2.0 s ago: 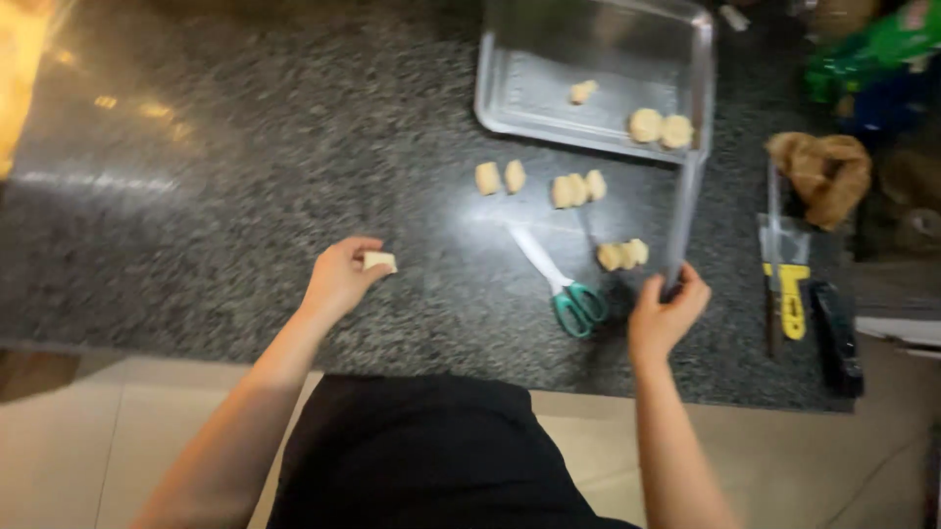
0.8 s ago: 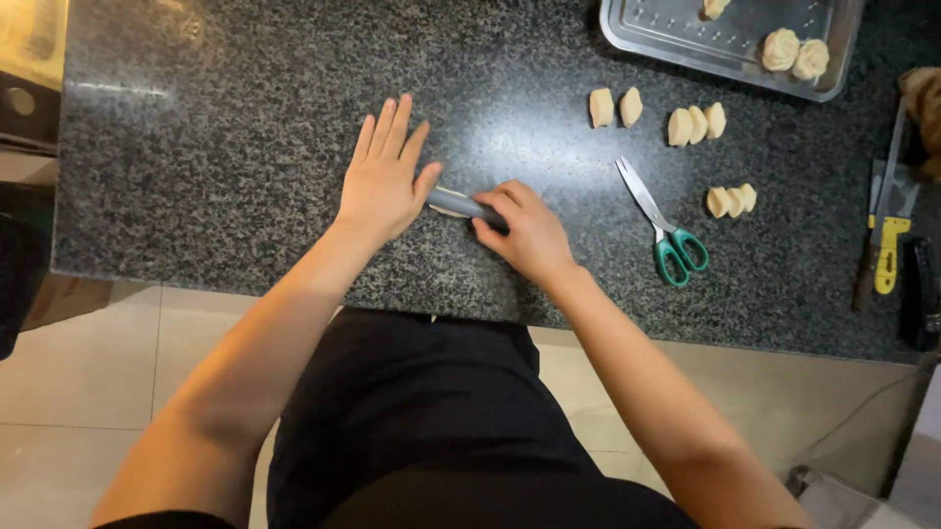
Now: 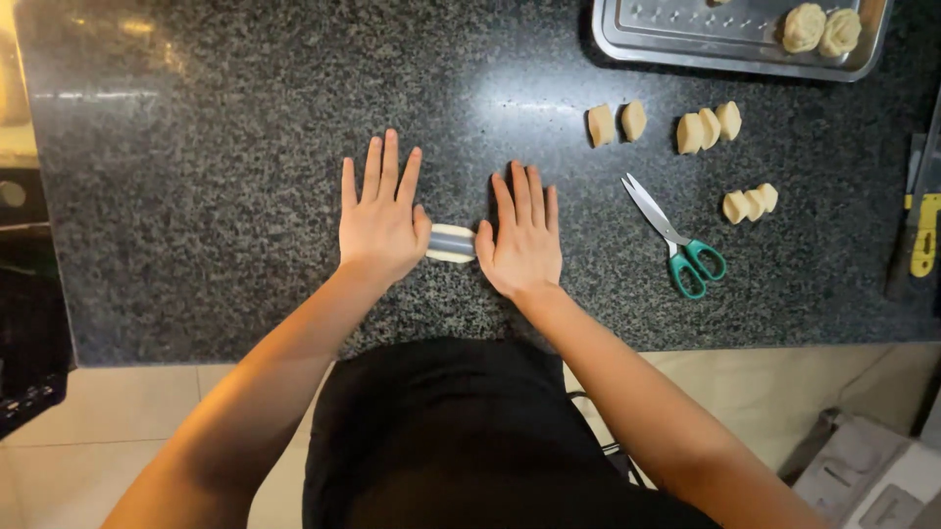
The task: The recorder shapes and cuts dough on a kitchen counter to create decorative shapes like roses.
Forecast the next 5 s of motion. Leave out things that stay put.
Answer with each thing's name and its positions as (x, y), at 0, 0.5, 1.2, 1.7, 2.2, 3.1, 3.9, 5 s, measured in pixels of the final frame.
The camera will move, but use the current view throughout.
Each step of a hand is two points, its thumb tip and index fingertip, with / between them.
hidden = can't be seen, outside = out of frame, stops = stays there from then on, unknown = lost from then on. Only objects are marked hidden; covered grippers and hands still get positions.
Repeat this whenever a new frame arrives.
pale dough piece: (450, 244) (452, 235) (449, 246) (448, 256) (452, 245) (458, 249) (469, 251) (466, 249)
gray rolling pin: (450, 244) (452, 224) (455, 217) (444, 214) (439, 241) (460, 268) (490, 277) (705, 201)
left hand: (419, 209)/(412, 148) (419, 183)/(406, 110) (432, 163)/(400, 80) (428, 144)/(391, 74) (406, 180)/(397, 135) (413, 245)/(391, 184) (396, 290)/(391, 257) (444, 262)/(441, 221)
right hand: (484, 225)/(500, 173) (486, 186)/(506, 128) (487, 157)/(504, 122) (484, 192)/(489, 176) (491, 268)/(479, 242) (507, 256)/(522, 217) (542, 320)/(551, 301) (510, 242)/(501, 204)

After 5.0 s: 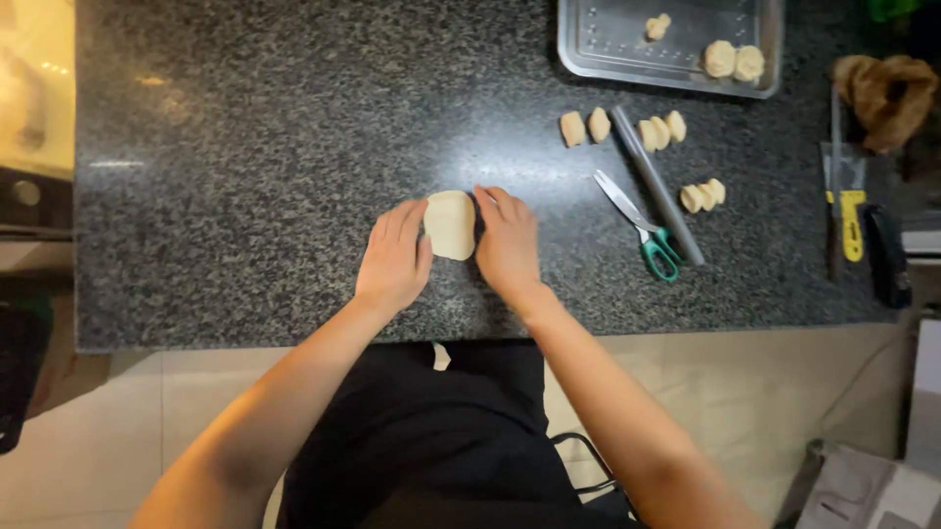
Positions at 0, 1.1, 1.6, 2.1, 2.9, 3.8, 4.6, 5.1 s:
pale dough piece: (450, 225) (456, 230) (451, 228) (455, 244) (458, 249) stops
left hand: (431, 243)/(426, 204) (455, 253)/(451, 210) (450, 273)/(453, 223) (444, 254)/(448, 216) (446, 270)/(449, 232) (439, 278)/(452, 241) (444, 292)/(453, 252) (446, 302)/(454, 261)
right hand: (489, 226)/(478, 191) (467, 248)/(463, 207) (466, 263)/(462, 227) (475, 250)/(465, 216) (471, 259)/(459, 237) (476, 268)/(465, 244) (478, 283)/(468, 254) (466, 299)/(463, 265)

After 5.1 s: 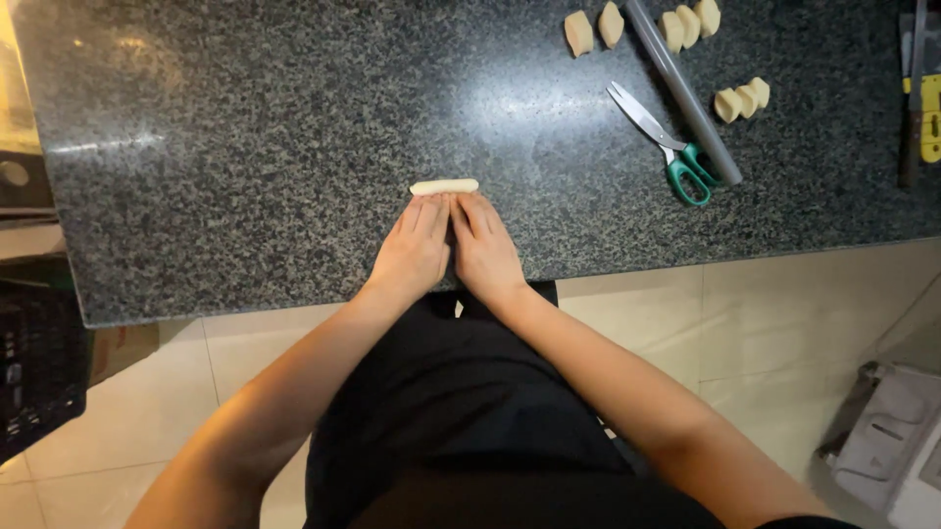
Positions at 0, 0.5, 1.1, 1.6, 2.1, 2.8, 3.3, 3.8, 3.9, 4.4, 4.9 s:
pale dough piece: (444, 187) (443, 187) hidden hidden hidden hidden (454, 190) (459, 174) (461, 189) (476, 157) (482, 144)
left hand: (440, 243)/(443, 197) (436, 241)/(442, 195) (455, 184)/(435, 135) (451, 91)/(405, 42) (462, 185)/(437, 133) (450, 169)/(428, 112) (455, 207)/(415, 146) (455, 178)/(435, 119) (448, 207)/(433, 153) (444, 136)/(420, 76) (428, 71)/(367, 17)
right hand: (461, 237)/(452, 200) (466, 234)/(455, 198) (439, 188)/(456, 131) (440, 82)/(472, 26) (452, 174)/(471, 128) (443, 159)/(466, 110) (479, 181)/(502, 136) (491, 160)/(500, 111) (493, 187)/(499, 144) (520, 131)/(545, 81) (566, 75)/(634, 45)

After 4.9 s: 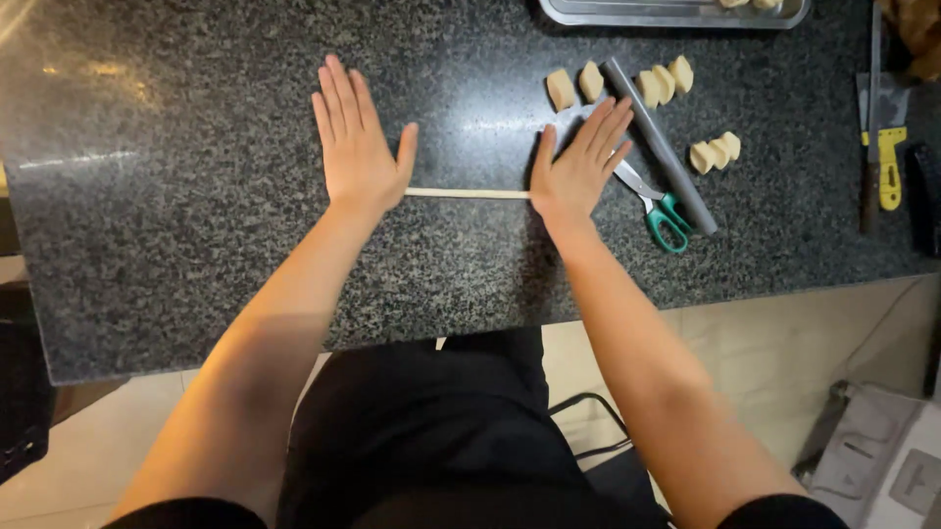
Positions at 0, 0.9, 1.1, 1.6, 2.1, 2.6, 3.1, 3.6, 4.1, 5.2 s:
pale dough piece: (466, 194) (469, 231) (462, 247) (457, 257) (460, 239) (449, 230) (453, 252) (453, 275) (459, 255) (413, 213)
left hand: (411, 125)/(349, 72) (418, 215)/(407, 159) (416, 261)/(407, 209) (459, 237)/(457, 192) (428, 185)/(401, 128) (380, 165)/(332, 111) (368, 203)/(310, 157) (377, 257)/(329, 207) (372, 231)/(331, 179) (288, 207)/(285, 198)
right hand: (548, 127)/(614, 100) (531, 206)/(562, 167) (528, 238)/(559, 199) (467, 236)/(488, 192) (505, 179)/(551, 141) (537, 172)/(586, 138) (556, 201)/(612, 170) (551, 246)/(599, 213) (563, 227)/(611, 200) (536, 207)/(541, 198)

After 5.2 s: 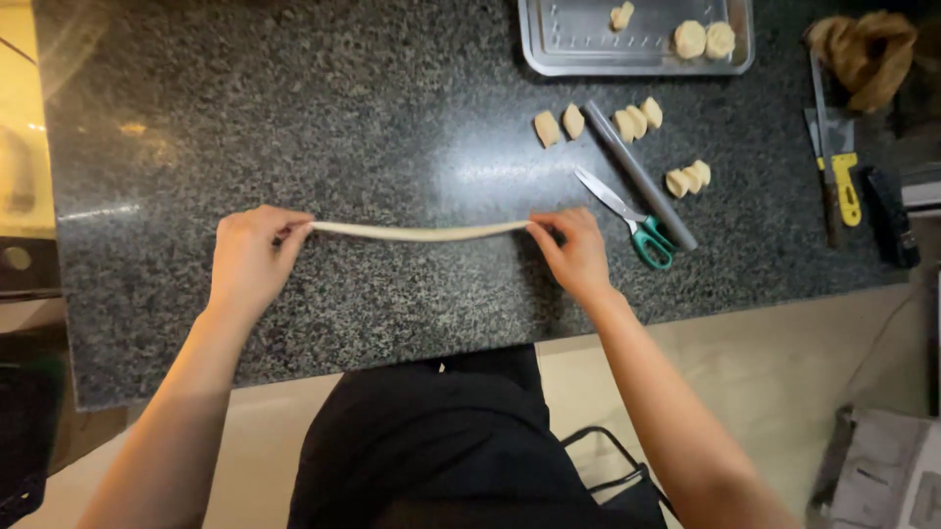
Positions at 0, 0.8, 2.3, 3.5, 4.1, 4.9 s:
pale dough piece: (422, 235) (409, 226) (425, 231) (436, 242) (434, 252) (434, 261)
left hand: (308, 230)/(306, 222) (326, 168)/(319, 144) (358, 193)/(327, 145) (336, 208)/(297, 168) (333, 208)/(302, 173) (515, 249)/(497, 202)
right hand: (534, 228)/(538, 220) (502, 183)/(507, 155) (504, 179)/(522, 142) (556, 189)/(604, 164) (553, 208)/(588, 176) (555, 214)/(580, 184)

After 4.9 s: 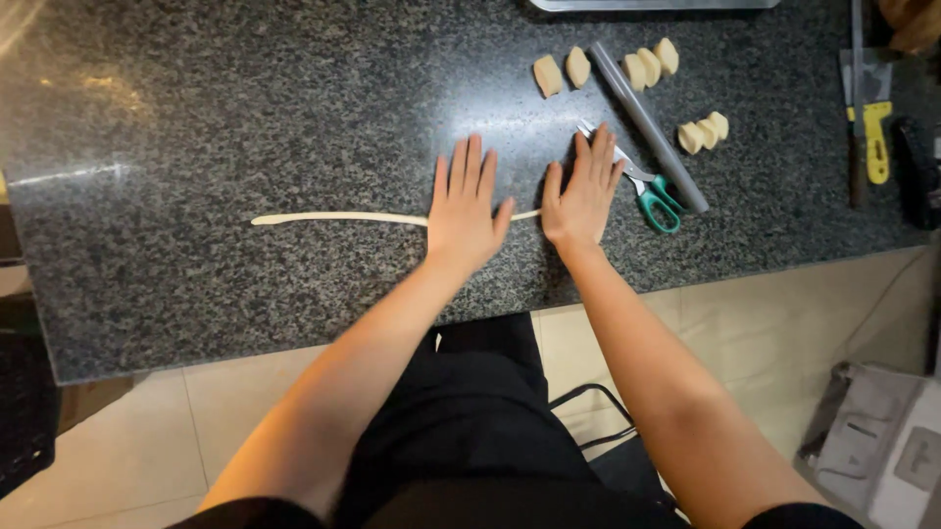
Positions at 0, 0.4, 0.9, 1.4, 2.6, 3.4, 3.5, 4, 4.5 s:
pale dough piece: (422, 220) (448, 195) (444, 202) (442, 213) (430, 224) (438, 213) (433, 215) (431, 218) (424, 215)
left hand: (510, 207)/(489, 153) (474, 130)/(438, 74) (450, 144)/(413, 83) (435, 181)/(398, 117) (293, 238)/(293, 230) (302, 159)/(290, 121) (383, 152)/(364, 110) (339, 176)/(294, 121) (337, 239)/(289, 186)

